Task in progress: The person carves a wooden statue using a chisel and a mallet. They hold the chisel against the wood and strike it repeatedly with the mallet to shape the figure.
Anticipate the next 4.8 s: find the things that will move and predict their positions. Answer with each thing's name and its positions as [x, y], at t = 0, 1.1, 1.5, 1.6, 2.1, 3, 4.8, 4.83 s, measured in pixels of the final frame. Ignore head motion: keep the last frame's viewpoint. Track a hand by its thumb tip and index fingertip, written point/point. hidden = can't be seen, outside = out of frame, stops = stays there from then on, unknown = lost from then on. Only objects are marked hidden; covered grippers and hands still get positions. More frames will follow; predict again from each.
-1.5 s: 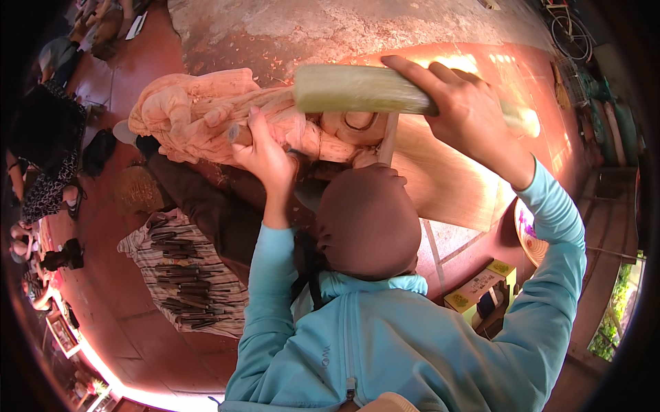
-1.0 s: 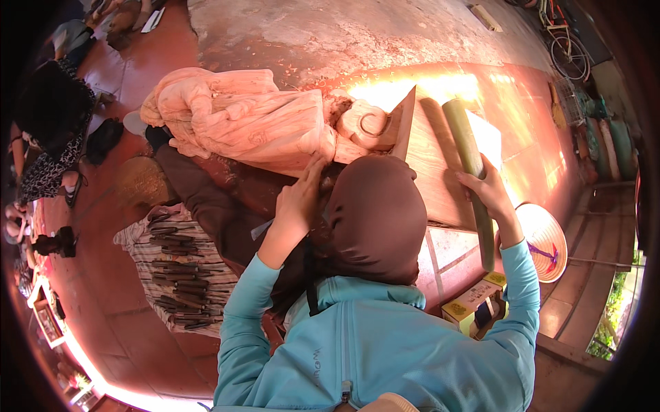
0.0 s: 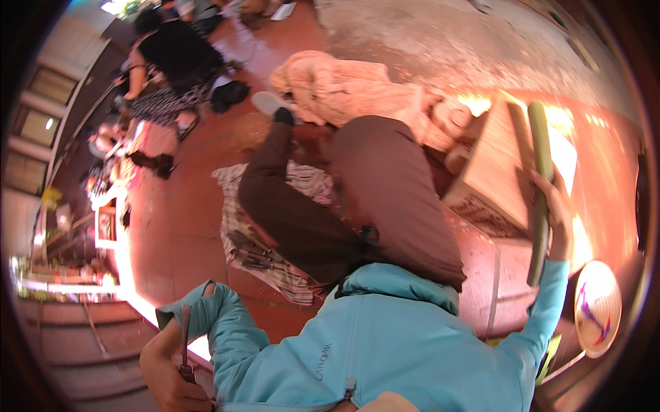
long green mallet stick: [543, 187] [544, 187] [543, 182] [543, 179] [533, 165] [535, 158] [557, 101] [542, 102]
wooden-handled chisel: [186, 366] [209, 117] [343, 55] [360, 54] [448, 48] [466, 87] [475, 110] [475, 109]
left hand: [188, 410]/outside [237, 117]/[236, 116] [351, 43]/[351, 33] [370, 44]/[365, 30] [457, 51]/[448, 44] [472, 104]/[466, 100] [463, 124]/[459, 115] [463, 125]/[459, 115]
right hand: [534, 171]/[535, 161] [537, 165]/[539, 160] [534, 163]/[537, 154] [532, 164]/[536, 153] [525, 168]/[527, 143] [525, 168]/[533, 154] [546, 114]/[546, 79] [546, 116]/[543, 79]

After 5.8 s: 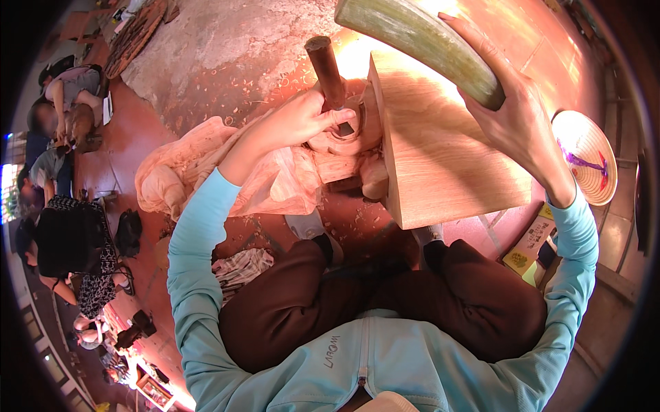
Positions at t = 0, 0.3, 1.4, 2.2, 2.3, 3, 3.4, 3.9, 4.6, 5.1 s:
long green mallet stick: [464, 70] [471, 69] [466, 69] [470, 81] [477, 73] [489, 80] [530, 77] [482, 76] [475, 74] [488, 56]
wooden-handled chisel: [331, 87] [326, 92] [333, 102] [305, 117] [310, 98] [345, 105] [347, 102] [322, 87] [339, 87] [344, 98]
left hand: [352, 115]/[338, 104] [354, 117]/[331, 113] [355, 128]/[330, 122] [342, 135]/[326, 128] [341, 117]/[329, 103] [360, 124]/[345, 113] [361, 125]/[346, 115] [346, 114]/[338, 103] [350, 118]/[345, 106] [347, 128]/[346, 114]
right hand: [464, 82]/[448, 20] [483, 98]/[458, 28] [484, 82]/[430, 26] [472, 98]/[444, 33] [484, 93]/[455, 27] [487, 86]/[448, 21] [489, 80]/[472, 20] [479, 93]/[463, 32] [474, 91]/[468, 31] [483, 75]/[466, 11]

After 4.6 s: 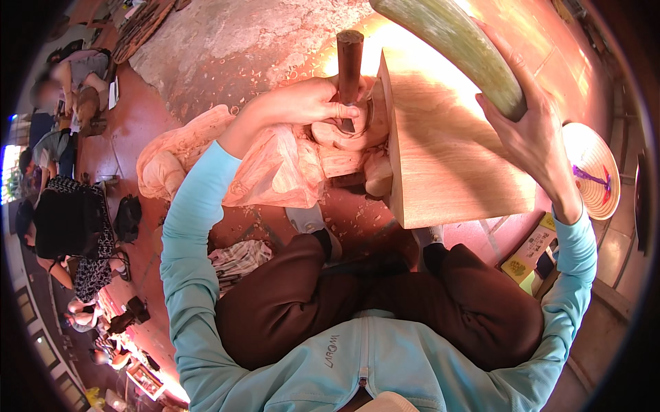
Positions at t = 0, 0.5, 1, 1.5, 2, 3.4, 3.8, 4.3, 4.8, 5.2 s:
long green mallet stick: [490, 72] [501, 53] [461, 76] [499, 45] [469, 84] [489, 141] [503, 145] stops
wooden-handled chisel: [349, 80] [353, 92] [353, 104] [354, 94] [297, 111] [279, 281] [301, 411] outside [236, 372] [206, 262]
steel thermos flask: hidden hidden hidden hidden hidden [528, 332] [528, 332] [517, 322] [520, 327] [532, 308]
left hand: [358, 112]/[353, 100] [354, 122]/[354, 109] [348, 124]/[349, 115] [349, 125]/[344, 113] [331, 93]/[321, 123] [294, 329]/[268, 298] unknown
right hand: [485, 93]/[482, 32] [495, 77]/[482, 11] [493, 84]/[441, 32] [491, 75]/[464, 6] [490, 105]/[459, 40] [463, 155]/[488, 122] [515, 227]/[550, 224] [515, 316]/[518, 349] [534, 287]/[546, 314] [549, 260]/[571, 285]

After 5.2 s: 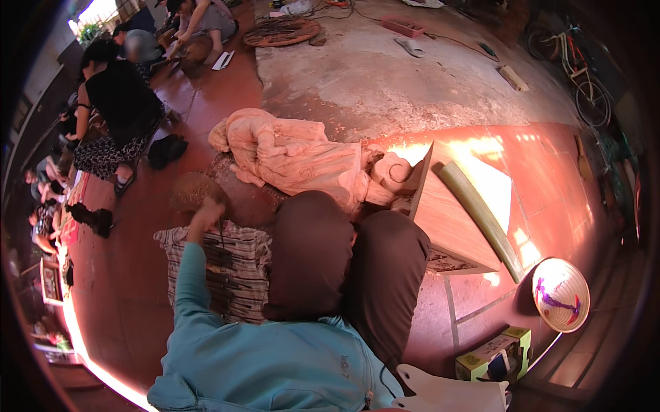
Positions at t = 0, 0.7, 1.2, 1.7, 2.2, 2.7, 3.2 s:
wooden-handled chisel: [219, 218] [192, 270] hidden hidden hidden hidden hidden
steel thermos flask: [483, 379] [516, 296] [425, 311] [415, 319] [388, 310] [391, 304] [383, 312]
left hand: [222, 207]/[214, 201] [197, 268]/[187, 263] [414, 365]/[505, 304] [426, 337]/[461, 317] [440, 304]/[443, 246] [402, 310]/[408, 237] [379, 325]/[418, 261]
right hand: [506, 338]/[525, 365] [514, 301]/[547, 319] [434, 292]/[493, 256] [399, 328]/[432, 278] [376, 328]/[432, 264] [372, 337]/[440, 262] [369, 343]/[427, 262]

